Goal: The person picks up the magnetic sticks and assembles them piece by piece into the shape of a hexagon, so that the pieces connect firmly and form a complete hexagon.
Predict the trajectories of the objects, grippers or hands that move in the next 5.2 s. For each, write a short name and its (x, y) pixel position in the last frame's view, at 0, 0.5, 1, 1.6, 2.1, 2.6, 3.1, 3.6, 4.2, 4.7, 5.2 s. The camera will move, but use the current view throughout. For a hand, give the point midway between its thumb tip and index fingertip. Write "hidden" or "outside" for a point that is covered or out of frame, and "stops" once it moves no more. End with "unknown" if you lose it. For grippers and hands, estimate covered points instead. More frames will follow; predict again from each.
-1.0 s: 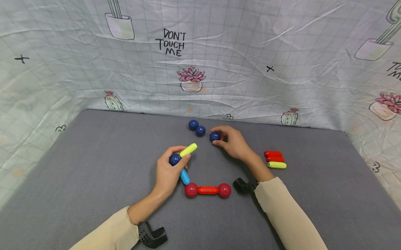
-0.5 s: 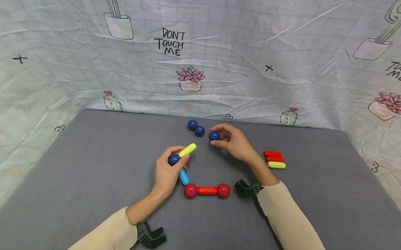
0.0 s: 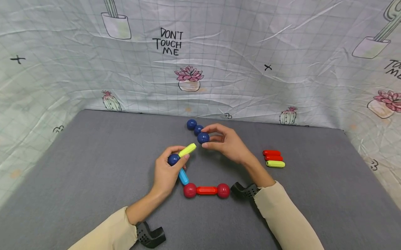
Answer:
multicolored magnetic stick-and-ball chain: (184, 178) (183, 179) (182, 181) (184, 185) (185, 186) (185, 184) (184, 185) (185, 187) (186, 187) (189, 190) (191, 192)
blue magnetic ball: (203, 138) (200, 141) (196, 144) (197, 147) (192, 144) (190, 142) (188, 142) (186, 143) (186, 144) (185, 146) (184, 147)
red magnetic stick: (271, 153) (271, 153) (271, 153) (271, 153) (271, 153) (271, 153) (271, 152) (271, 150) (256, 140) (232, 140) (216, 140)
left hand: (186, 152) (186, 153) (186, 153) (188, 149) (185, 147) (183, 145) (182, 145) (183, 145) (183, 145) (183, 147) (182, 148)
right hand: (202, 139) (199, 142) (197, 143) (201, 146) (237, 142) (274, 146) (275, 150) (274, 149) (259, 140) (235, 139) (218, 139)

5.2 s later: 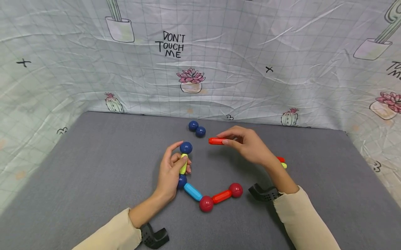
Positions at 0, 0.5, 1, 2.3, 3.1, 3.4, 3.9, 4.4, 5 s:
multicolored magnetic stick-and-ball chain: (193, 192) (197, 195) (198, 195) (199, 200) (198, 199) (198, 198) (196, 194) stops
blue magnetic ball: (186, 148) (187, 151) (187, 152) (177, 158) (175, 158) (174, 158) (170, 156) stops
red magnetic stick: (217, 141) (205, 148) (202, 150) (193, 153) (191, 152) (190, 151) (185, 148) stops
blue magnetic ball: (200, 132) (200, 132) (200, 132) (200, 132) (200, 132) (200, 132) (201, 133) (201, 138) (204, 144)
right hand: (220, 140) (207, 146) (203, 148) (200, 150) (206, 145) (208, 137) (201, 137) (199, 140) (200, 145)

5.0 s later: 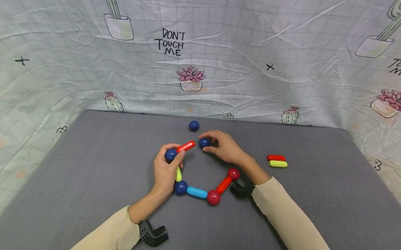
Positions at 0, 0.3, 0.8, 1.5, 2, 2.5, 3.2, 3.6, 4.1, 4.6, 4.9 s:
multicolored magnetic stick-and-ball chain: (197, 193) (197, 193) (197, 194) (198, 194) (198, 194) (200, 196) (210, 202) (216, 204) (219, 204) stops
blue magnetic ball: (171, 155) (171, 155) (172, 155) (173, 156) (173, 156) (174, 159) (179, 173) (180, 178) (181, 180) stops
red magnetic stick: (186, 147) (186, 148) (188, 148) (189, 149) (190, 149) (189, 152) (189, 161) (189, 164) (190, 165) (190, 167) (189, 168)
blue magnetic ball: (204, 143) (206, 143) (209, 138) (204, 143) (204, 145) (204, 145) (199, 150) (198, 150) (199, 152) stops
left hand: (181, 149) (182, 149) (183, 150) (184, 151) (185, 151) (188, 153) (189, 149) (192, 152) stops
right hand: (200, 144) (202, 143) (205, 141) (200, 145) (198, 147) (198, 148) (197, 152) (202, 147) (242, 154) (278, 163) (286, 165)

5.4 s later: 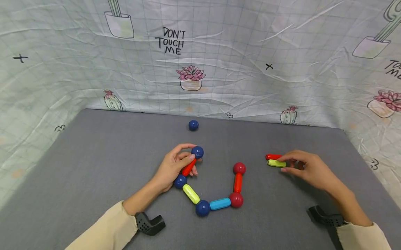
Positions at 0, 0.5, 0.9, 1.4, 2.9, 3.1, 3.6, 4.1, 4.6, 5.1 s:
blue magnetic ball: (180, 182) (180, 182) (181, 182) (182, 182) (181, 182) (181, 183) (181, 182) (180, 186) (178, 191) (176, 193)
red magnetic stick: (189, 167) (189, 167) (189, 168) (190, 168) (189, 168) (189, 168) (189, 168) (188, 171) (184, 176) (181, 178)
blue magnetic ball: (197, 152) (197, 152) (197, 153) (199, 153) (197, 153) (197, 153) (197, 153) (195, 154) (191, 158) (185, 158)
yellow-green magnetic stick: (277, 163) (278, 166) (278, 167) (272, 159) (218, 157) (216, 157) (214, 156) (211, 158) (206, 159) (201, 158)
right hand: (281, 168) (281, 169) (280, 169) (273, 163) (218, 159) (217, 159) (213, 159) (210, 160) (210, 160) (211, 145)

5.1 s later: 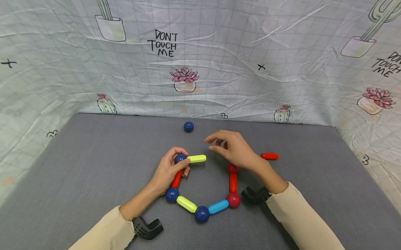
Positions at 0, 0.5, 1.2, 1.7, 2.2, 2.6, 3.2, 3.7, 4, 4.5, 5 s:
blue magnetic ball: (189, 127) (189, 127) (189, 128) (199, 132) (207, 135) (215, 143) (212, 151) (207, 154) stops
right hand: (206, 146) (193, 132) (188, 130) (194, 132) (203, 136) (211, 143) (209, 152) (204, 157) (203, 157) (203, 157) (221, 152)

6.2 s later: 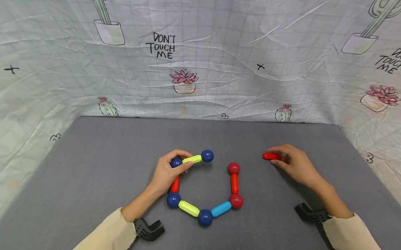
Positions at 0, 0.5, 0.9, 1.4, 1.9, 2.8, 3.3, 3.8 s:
red magnetic stick: (271, 157) (267, 156) (256, 157) (244, 158) (232, 162) (221, 160) stops
right hand: (269, 159) (265, 157) (255, 159) (242, 160) (229, 163) (218, 160) stops

